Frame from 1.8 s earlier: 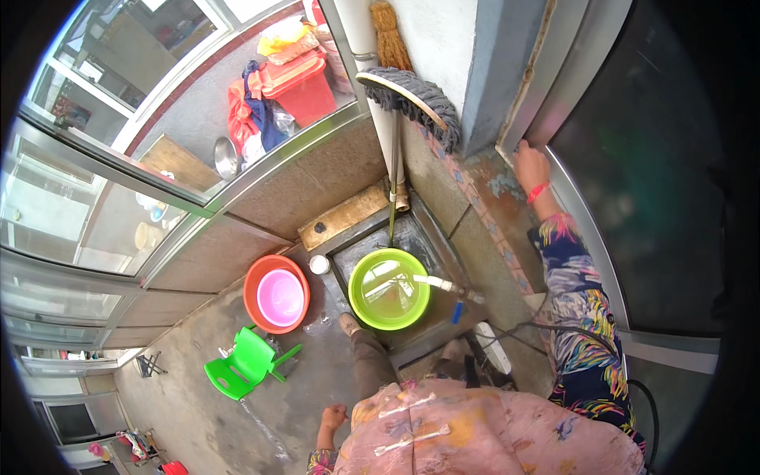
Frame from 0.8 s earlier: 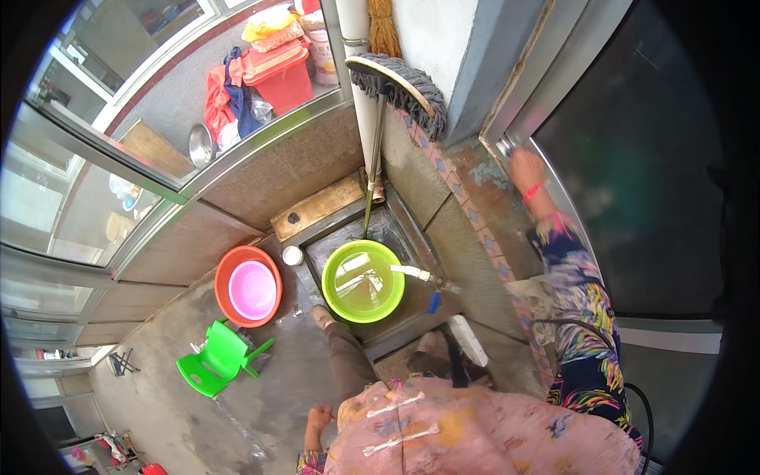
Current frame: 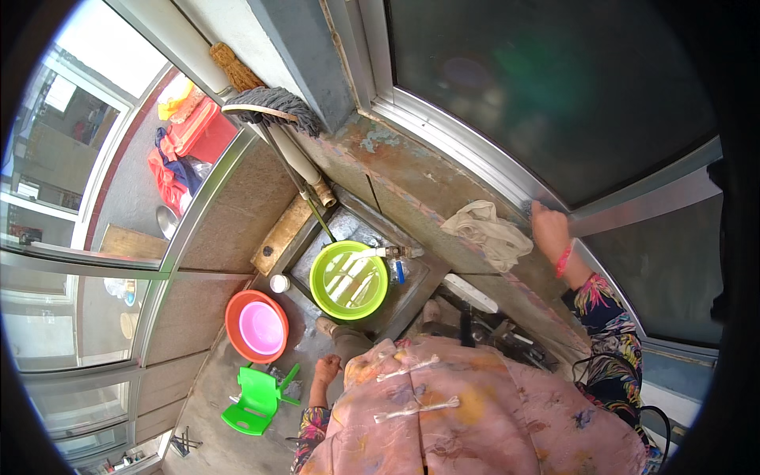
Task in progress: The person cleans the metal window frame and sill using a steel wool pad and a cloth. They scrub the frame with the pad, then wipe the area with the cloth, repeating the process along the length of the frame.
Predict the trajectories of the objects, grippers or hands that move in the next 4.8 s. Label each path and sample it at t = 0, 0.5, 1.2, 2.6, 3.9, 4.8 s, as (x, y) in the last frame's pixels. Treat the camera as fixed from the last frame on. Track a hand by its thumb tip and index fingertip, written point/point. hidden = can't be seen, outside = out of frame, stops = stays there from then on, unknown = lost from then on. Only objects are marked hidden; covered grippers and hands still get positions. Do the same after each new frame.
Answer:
steel wool pad: (531, 208) (464, 155) (410, 117) (395, 70) (393, 88) (390, 97)
left hand: (337, 357)/(339, 359) (328, 372)/(330, 373) (341, 392)/(344, 394) (358, 394)/(362, 396) (360, 398)/(365, 401) (349, 398)/(352, 401)
right hand: (533, 216)/(539, 212) (468, 160)/(471, 161) (415, 121)/(417, 122) (405, 75)/(405, 75) (401, 88)/(401, 88) (396, 99)/(396, 98)

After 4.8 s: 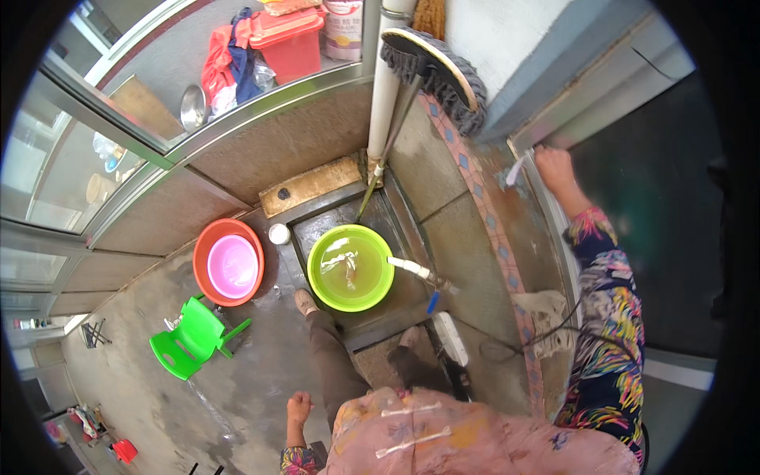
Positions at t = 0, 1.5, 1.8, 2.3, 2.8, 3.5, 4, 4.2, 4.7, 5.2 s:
steel wool pad: (538, 150) (539, 149) (579, 126) (546, 163) (554, 160) (544, 153) (555, 151) (570, 134) (560, 137) (553, 142)
right hand: (542, 155)/(542, 155) (539, 156)/(540, 157) (577, 137)/(577, 134) (546, 172)/(547, 172) (550, 173)/(550, 174) (546, 161)/(545, 161) (554, 158)/(553, 157) (567, 144)/(567, 142) (556, 148)/(555, 143) (554, 154)/(554, 151)

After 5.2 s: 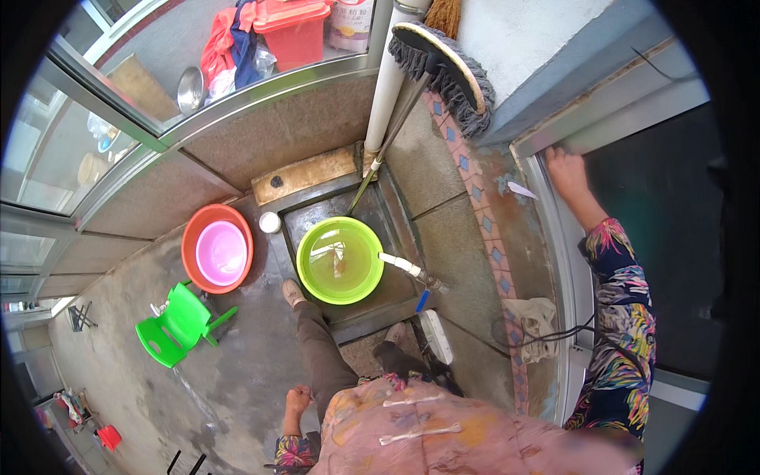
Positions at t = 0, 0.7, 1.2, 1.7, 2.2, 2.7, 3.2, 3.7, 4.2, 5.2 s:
steel wool pad: (556, 151) (543, 155) (552, 166) (554, 168) (547, 161) (560, 191) (560, 182) (565, 182) (565, 188) (568, 213)
left hand: (306, 387)/(307, 390) (298, 378)/(301, 381) (297, 375)/(302, 379) (296, 376)/(300, 380) (299, 372)/(301, 376) (293, 379)/(295, 382) (292, 390)/(294, 393) (294, 386)/(296, 389) (294, 382)/(296, 386) (294, 374)/(295, 378)
right hand: (556, 162)/(556, 159) (542, 163)/(543, 161) (549, 178)/(548, 174) (551, 176)/(550, 174) (547, 168)/(547, 166) (558, 201)/(558, 201) (559, 192)/(559, 191) (563, 191)/(562, 189) (562, 198)/(561, 198) (567, 220)/(566, 219)

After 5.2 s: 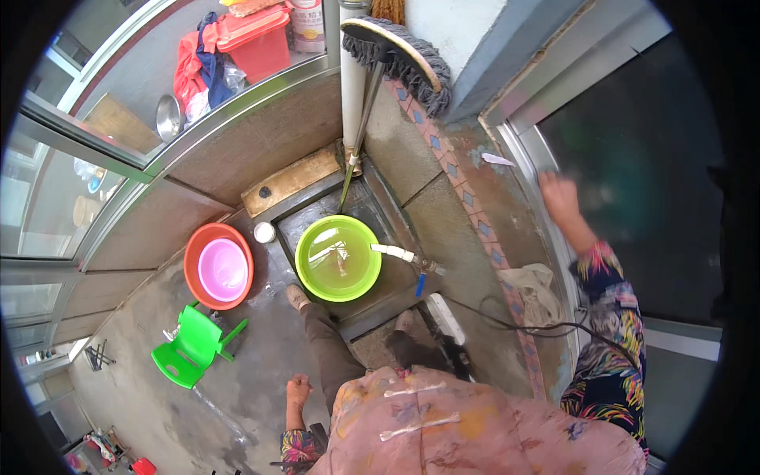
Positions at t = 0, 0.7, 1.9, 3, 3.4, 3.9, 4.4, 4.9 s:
steel wool pad: (550, 176) (577, 231) (501, 313) (540, 260) (558, 226) (550, 223) (565, 249) (564, 253)
left hand: (306, 376)/(308, 380) (303, 380)/(305, 384) (480, 326)/(486, 294) (539, 269)/(535, 252) (550, 233)/(558, 219) (551, 237)/(544, 226) (565, 260)/(562, 253) (566, 262)/(563, 259)
right hand: (549, 184)/(548, 182) (570, 231)/(569, 230) (506, 322)/(504, 302) (563, 361)/(564, 359) stops

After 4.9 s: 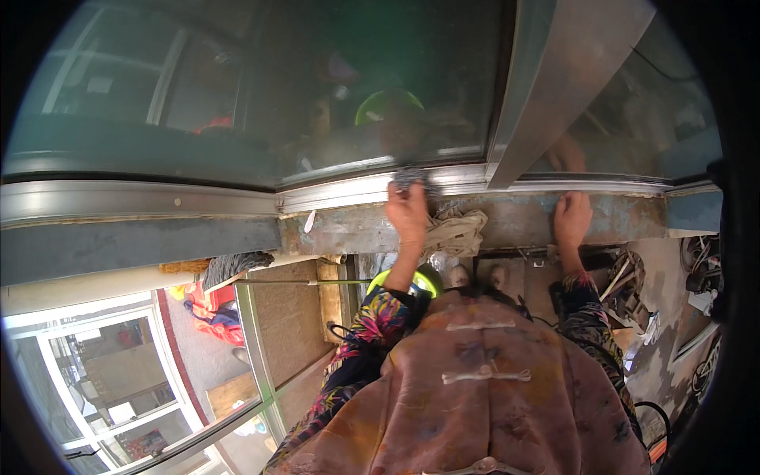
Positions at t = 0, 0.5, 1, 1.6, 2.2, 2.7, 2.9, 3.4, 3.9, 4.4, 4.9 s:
steel wool pad: (411, 180) (439, 172) (413, 176) (439, 176) (418, 176) (422, 176) (361, 185) (413, 176) (393, 180) (361, 184) (326, 189)
left hand: (423, 181)/(420, 181) (451, 166)/(448, 174) (421, 171)/(424, 176) (444, 167)/(447, 179) (413, 171)/(416, 177) (411, 171)/(413, 176) (370, 178)/(374, 180) (414, 171)/(419, 183) (389, 177)/(393, 183) (354, 180)/(352, 179) (324, 184)/(327, 184)

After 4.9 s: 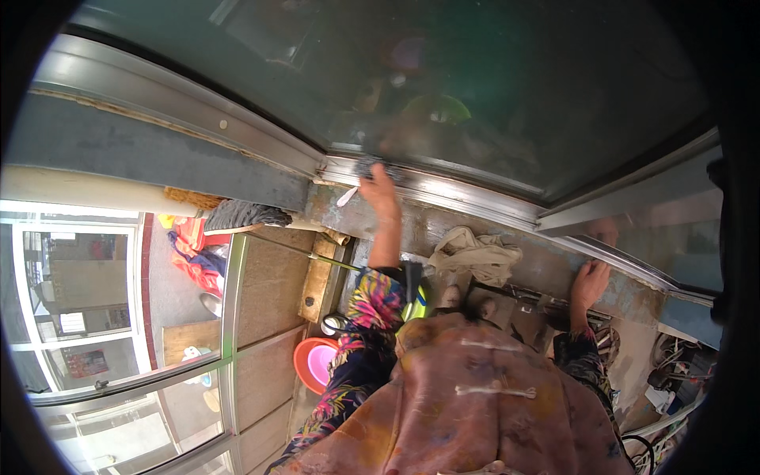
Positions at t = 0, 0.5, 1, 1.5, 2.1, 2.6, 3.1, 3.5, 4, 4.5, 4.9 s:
steel wool pad: (375, 170) (387, 167) (363, 164) (338, 163) (339, 164) (335, 163) (338, 159) (337, 154) (346, 154) (368, 152) (345, 154)
left hand: (376, 165)/(377, 166) (390, 164)/(382, 172) (369, 160)/(365, 168) (344, 155)/(344, 165) (345, 157)/(344, 164) (340, 155)/(342, 161) (348, 151)/(351, 163) (342, 146)/(344, 158) (354, 145)/(356, 158) (374, 147)/(374, 161) (350, 147)/(351, 158)
right hand: (591, 262)/(596, 264) (591, 260)/(596, 262) (591, 261)/(596, 263) (591, 261)/(595, 263) (591, 261)/(595, 263) (591, 261)/(596, 263) (591, 258)/(598, 249) (592, 253)/(597, 253) (588, 247)/(600, 245) (586, 246)/(596, 242) (592, 248)/(600, 250)

